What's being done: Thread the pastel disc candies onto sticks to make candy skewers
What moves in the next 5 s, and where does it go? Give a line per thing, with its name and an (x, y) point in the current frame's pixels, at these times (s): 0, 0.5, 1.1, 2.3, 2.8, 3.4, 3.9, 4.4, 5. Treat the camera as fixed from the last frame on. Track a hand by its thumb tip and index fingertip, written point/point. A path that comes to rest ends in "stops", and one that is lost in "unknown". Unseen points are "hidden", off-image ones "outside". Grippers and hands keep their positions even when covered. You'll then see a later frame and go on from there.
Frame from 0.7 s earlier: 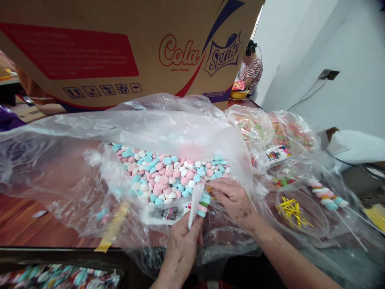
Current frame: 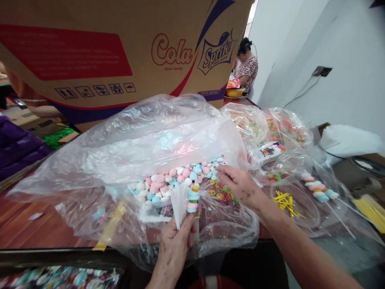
bundle of white sticks: (179, 206) (176, 205) (172, 208) (175, 208) (174, 208) (174, 207) (175, 208) (176, 208) (187, 209)
orange ring candy: (195, 188) (194, 187) (191, 187) (191, 188) (192, 188) (192, 188) (192, 188) (193, 189) (204, 192)
left hand: (194, 212)/(194, 231) (191, 212)/(191, 232) (189, 213)/(188, 237) (188, 214)/(188, 237) (189, 214)/(189, 236) (189, 214)/(189, 236) (190, 214)/(188, 237) (190, 214)/(188, 237) (195, 217)/(195, 236)
right hand: (218, 177)/(210, 172) (209, 171)/(205, 171) (204, 173)/(200, 172) (213, 183)/(207, 185) (211, 207)/(202, 206) (212, 189)/(204, 187) (212, 195)/(206, 196) (209, 196)/(205, 199) (211, 177)/(210, 176)

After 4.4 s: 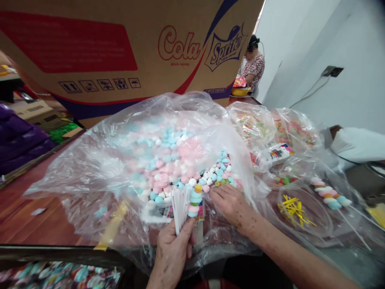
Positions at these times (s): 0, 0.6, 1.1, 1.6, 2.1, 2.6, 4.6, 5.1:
bundle of white sticks: (180, 209) (191, 211) (193, 208) (191, 209) (191, 208) (190, 208) hidden hidden
pastel candy skewer: (195, 204) (205, 205) (205, 203) (204, 201) (203, 200) (201, 200) (352, 160) (312, 187)
orange ring candy: (199, 189) (210, 193) (209, 192) (208, 191) (207, 191) hidden hidden hidden
pink and blue disc candies: hidden (215, 182) (213, 182) (211, 181) (211, 180) (206, 186) hidden hidden
left hand: (195, 216)/(193, 240) (200, 220)/(199, 239) (200, 218)/(199, 236) (198, 218)/(199, 234) (199, 217)/(198, 231) (198, 217)/(195, 237) unknown
right hand: (214, 198)/(209, 200) (219, 179)/(217, 178) (216, 181)/(212, 177) (214, 179)/(210, 173) (213, 179)/(208, 173) (212, 187)/(201, 178) (344, 166)/(334, 155) (320, 191)/(313, 181)

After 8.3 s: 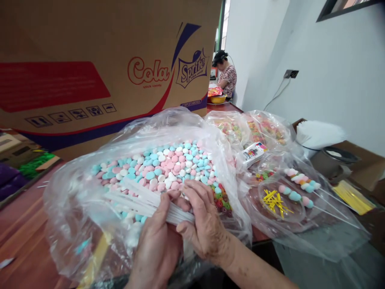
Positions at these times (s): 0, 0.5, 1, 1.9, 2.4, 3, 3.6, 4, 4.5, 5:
bundle of white sticks: (154, 204) (166, 202) (181, 210) (159, 217) (158, 218) (157, 220) (160, 219) (161, 219) (162, 220) (175, 216)
pastel candy skewer: hidden hidden (193, 205) (179, 208) (179, 208) (179, 208) (180, 210) (181, 210) (183, 211) (191, 206)
pink and white disc candies: hidden hidden hidden hidden hidden (197, 201) (198, 198) (198, 197) (199, 191) (199, 184)
left hand: (170, 193)/(177, 194) (184, 211)/(185, 215) (199, 217)/(201, 249) (180, 221)/(181, 220) (179, 222)/(182, 222) (179, 223)/(183, 223) (180, 223)/(184, 223) (180, 223)/(184, 223) (183, 222)/(186, 225) (187, 224)/(188, 234)
right hand: (182, 222)/(184, 187) (222, 196)/(220, 201) (192, 211)/(196, 219) (202, 197)/(195, 197) (201, 193)/(195, 192) (200, 198)/(194, 198) (198, 199)/(193, 199) (199, 197)/(198, 197) (201, 205)/(194, 207) (201, 183)/(201, 180)

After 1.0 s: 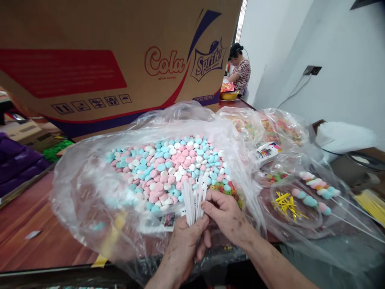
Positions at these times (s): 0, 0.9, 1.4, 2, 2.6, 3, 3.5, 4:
bundle of white sticks: (191, 202) (170, 207) (168, 208) (168, 209) (170, 209) (171, 209) (172, 210) (184, 207)
pastel candy skewer: (203, 199) (189, 200) (189, 200) (189, 200) (190, 203) (191, 202) (192, 203) (201, 199)
pink and white disc candies: hidden hidden hidden (205, 195) (207, 192) (207, 192) (209, 186) (211, 179)
left hand: (209, 211)/(210, 242) (189, 213)/(190, 212) (189, 214)/(191, 214) (189, 214)/(192, 215) (189, 215)/(193, 215) (190, 215)/(193, 216) (192, 214)/(195, 217) (196, 216)/(197, 226)
right hand: (203, 204)/(206, 212) (211, 192)/(203, 191) (210, 188)/(203, 186) (209, 193)/(203, 192) (207, 193)/(202, 193) (208, 192)/(206, 191) (210, 199)/(203, 201) (212, 178)/(212, 175)

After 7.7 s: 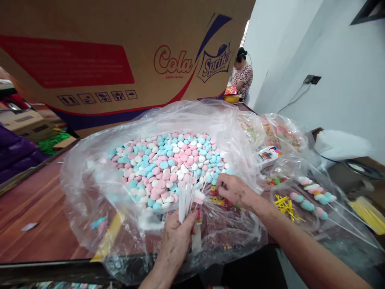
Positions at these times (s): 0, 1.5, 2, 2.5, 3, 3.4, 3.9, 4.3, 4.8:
bundle of white sticks: hidden (187, 202) (191, 203) (182, 205) (172, 208) stops
pastel candy skewer: hidden (199, 198) (201, 200) (200, 199) (192, 198) stops
pink and white disc candies: hidden (199, 198) (201, 201) (196, 200) (190, 200) stops
red and green ring candies: hidden (208, 183) (213, 180) (207, 189) (195, 191) stops
right hand: (221, 189)/(218, 191) (214, 185)/(207, 183) (214, 178)/(210, 179) (212, 187)/(204, 183) (226, 175)/(220, 175) (216, 179)/(210, 178) (211, 179)/(207, 178) (209, 192)/(202, 191) (212, 183)/(206, 184)

